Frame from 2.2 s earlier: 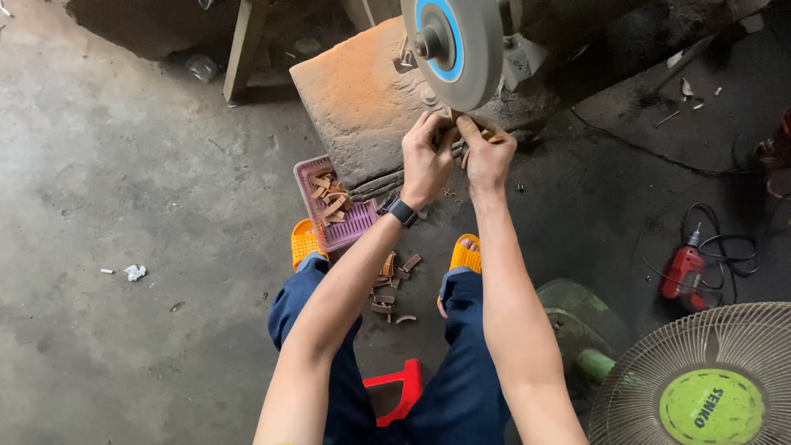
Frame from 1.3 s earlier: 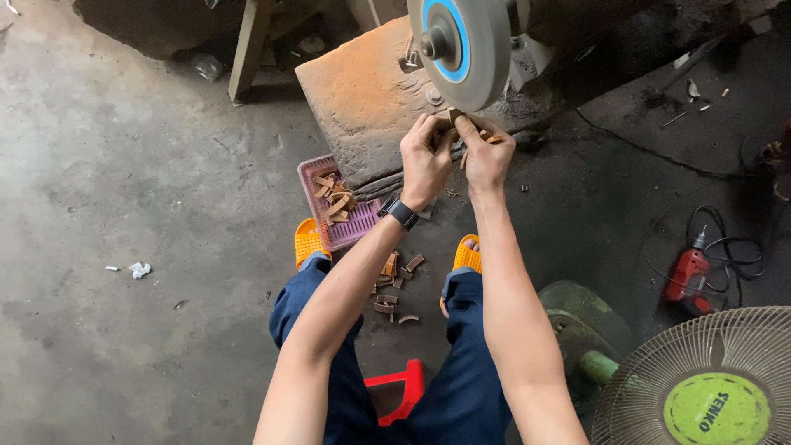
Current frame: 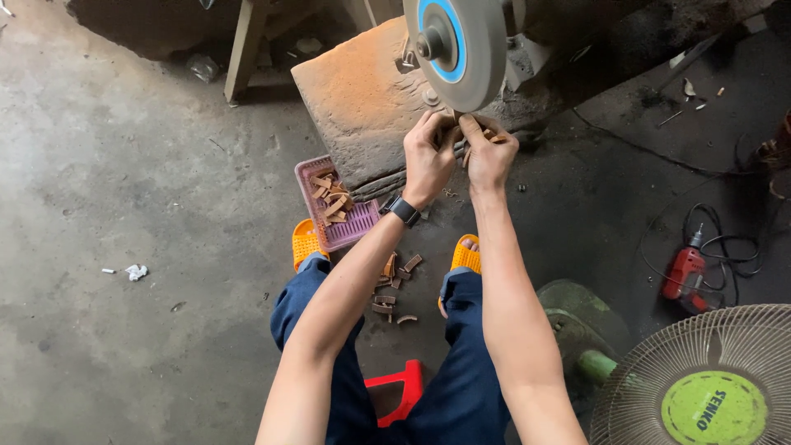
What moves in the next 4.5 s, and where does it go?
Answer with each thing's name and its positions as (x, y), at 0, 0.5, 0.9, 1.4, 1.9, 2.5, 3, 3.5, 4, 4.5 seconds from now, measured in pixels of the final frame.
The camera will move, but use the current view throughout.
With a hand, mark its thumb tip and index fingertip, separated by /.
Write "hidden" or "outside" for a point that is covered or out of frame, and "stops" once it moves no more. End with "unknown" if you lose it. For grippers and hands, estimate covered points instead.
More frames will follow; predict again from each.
small curved brown wooden piece: (456, 115) (454, 115) (440, 125) (452, 130) (456, 113) (431, 110) (452, 119) (446, 121) (438, 118) (447, 121)
bunch of small curved wooden pieces: (491, 135) (487, 134) (473, 145) (487, 144) (496, 129) (473, 133) (492, 134) (481, 140) (468, 138) (485, 139)
left hand: (458, 129)/(458, 127) (458, 128)/(456, 128) (437, 141)/(435, 137) (448, 144)/(435, 137) (449, 113)/(447, 114) (428, 118)/(426, 117) (452, 126)/(441, 124) (440, 129)/(429, 133) (431, 127)/(421, 130) (443, 127)/(432, 131)
right hand: (460, 116)/(464, 119) (458, 111)/(463, 116) (435, 126)/(441, 127) (458, 128)/(466, 139) (469, 112)/(472, 118) (442, 111)/(441, 122) (465, 125)/(464, 127) (455, 135)/(452, 130) (443, 131)/(439, 122) (458, 132)/(457, 129)

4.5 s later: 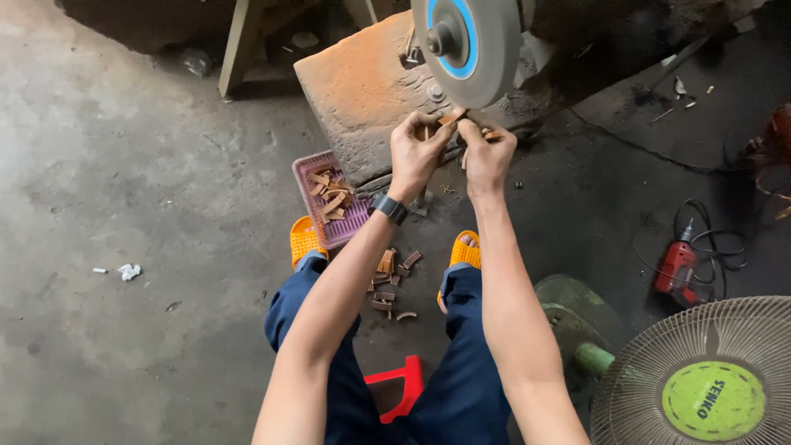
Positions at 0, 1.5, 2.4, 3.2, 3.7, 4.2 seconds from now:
small curved brown wooden piece: (452, 116) (463, 110) (471, 113) (451, 114) (455, 114) (484, 164)
bunch of small curved wooden pieces: (491, 135) (505, 126) (508, 125) (490, 130) (493, 130) (482, 175)
left hand: (449, 122)/(437, 126) (451, 105)/(449, 108) (463, 117)/(454, 119) (445, 119)/(435, 120) (454, 120)/(443, 121) (424, 149)/(426, 145)
right hand: (463, 128)/(463, 124) (477, 104)/(477, 108) (479, 115)/(474, 112) (460, 108)/(462, 112) (461, 117)/(462, 119) (481, 130)/(482, 145)

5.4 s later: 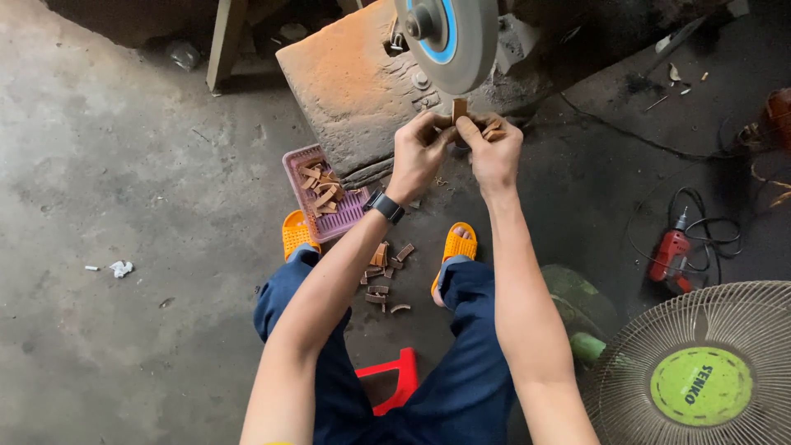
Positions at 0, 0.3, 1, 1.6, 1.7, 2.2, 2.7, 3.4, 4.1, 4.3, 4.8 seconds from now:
small curved brown wooden piece: (460, 110) (457, 104) (444, 101) (446, 100) (447, 101) (450, 101) (449, 102) (453, 102) (435, 117) (441, 114) (452, 99)
bunch of small curved wooden pieces: (492, 130) (490, 119) (476, 120) (479, 119) (480, 120) (485, 120) (484, 120) (487, 120) (468, 131) (480, 126) (494, 113)
left hand: (458, 127)/(455, 125) (456, 118)/(452, 117) (446, 118)/(442, 118) (447, 118)/(445, 118) (448, 117)/(446, 117) (453, 117)/(451, 116) (451, 115)/(450, 117) (455, 115)/(452, 115) (430, 135)/(432, 130) (432, 121)/(408, 91) (444, 98)/(442, 102)
right hand: (459, 118)/(463, 122) (458, 104)/(464, 102) (440, 102)/(446, 106) (444, 102)/(448, 104) (445, 102)/(449, 105) (449, 102)/(453, 103) (447, 98)/(452, 101) (447, 98)/(453, 102) (433, 118)/(438, 133) (448, 121)/(454, 132) (467, 99)/(466, 100)

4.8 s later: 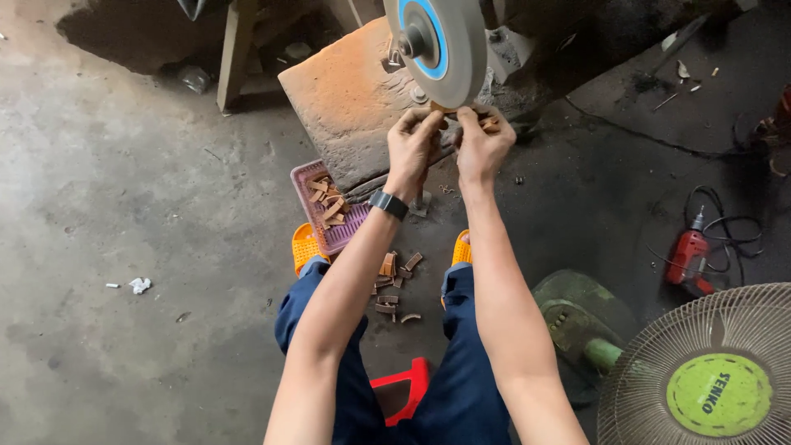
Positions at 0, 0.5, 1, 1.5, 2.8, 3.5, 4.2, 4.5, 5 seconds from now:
small curved brown wooden piece: (447, 111) (423, 109) (431, 120) (431, 116) (426, 126) (452, 112) (417, 121) (437, 116) (433, 114)
bunch of small curved wooden pieces: (489, 124) (467, 123) (474, 128) (468, 126) (458, 134) (497, 131) (461, 129) (481, 120) (476, 123)
left hand: (439, 112)/(438, 115) (418, 116)/(415, 120) (427, 129)/(417, 129) (429, 128)/(417, 127) (424, 148)/(411, 140) (441, 120)/(438, 124) (405, 127)/(401, 118) (434, 119)/(425, 121) (431, 118)/(422, 118)
right hand: (462, 111)/(461, 112) (438, 109)/(438, 118) (446, 126)/(451, 139) (442, 127)/(440, 125) (429, 135)/(430, 138) (469, 112)/(467, 123) (432, 119)/(433, 130) (453, 120)/(454, 131) (448, 121)/(447, 129)

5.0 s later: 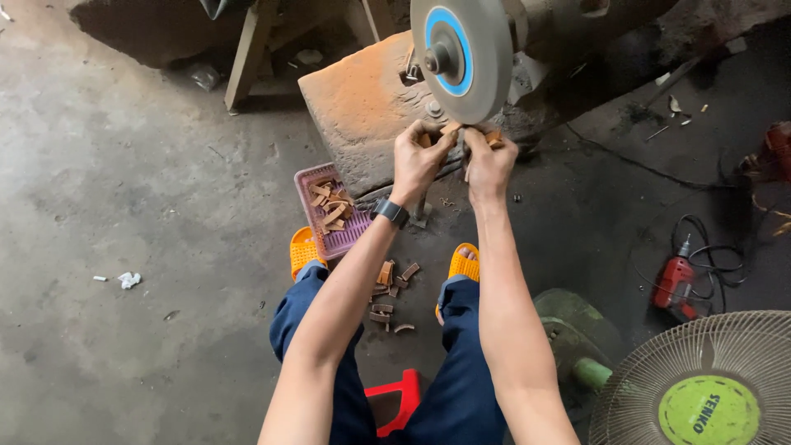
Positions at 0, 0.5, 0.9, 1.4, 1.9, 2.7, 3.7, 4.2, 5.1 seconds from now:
small curved brown wooden piece: (452, 127) (447, 132) (444, 128) (439, 197) hidden hidden hidden hidden hidden
bunch of small curved wooden pieces: (494, 138) (483, 148) (481, 142) (456, 186) (339, 225) hidden hidden hidden hidden
small curved brown wooden piece: hidden hidden hidden hidden hidden (480, 218) (458, 129) stops
left hand: (450, 131)/(440, 130) (442, 146)/(432, 145) (441, 138)/(432, 137) (402, 167)/(385, 159) (282, 149)/(276, 128) (473, 203)/(477, 190) (460, 147)/(458, 140) (456, 143)/(456, 142) (463, 142)/(462, 142)
right hand: (467, 134)/(466, 142) (454, 146)/(452, 148) (456, 143)/(456, 153) (427, 187)/(432, 189) (324, 207)/(329, 227) (485, 199)/(476, 200) (458, 127)/(460, 133) (452, 126)/(456, 129) (460, 127)/(464, 126)

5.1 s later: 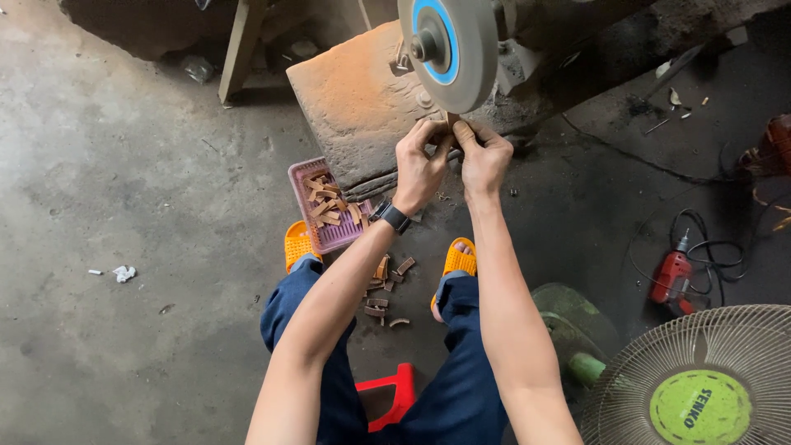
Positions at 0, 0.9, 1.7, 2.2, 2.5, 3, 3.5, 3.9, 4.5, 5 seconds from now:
small curved brown wooden piece: (452, 120) (447, 118) (454, 120) (437, 121) (435, 138) (433, 117) (463, 118) (427, 112) (452, 118) (444, 121)
left hand: (453, 133)/(452, 133) (449, 134)/(448, 129) (454, 133)/(453, 128) (438, 139)/(436, 134) (439, 150)/(437, 141) (429, 124)/(421, 119) (461, 113)/(459, 114) (420, 120)/(415, 118) (456, 120)/(449, 124) (449, 125)/(439, 129)
right hand: (451, 117)/(455, 117) (442, 115)/(447, 116) (448, 113)/(453, 117) (434, 122)/(438, 122) (433, 127)/(431, 136) (443, 117)/(450, 119) (476, 111)/(480, 109) (430, 113)/(437, 115) (461, 118)/(455, 104) (449, 123)/(443, 105)

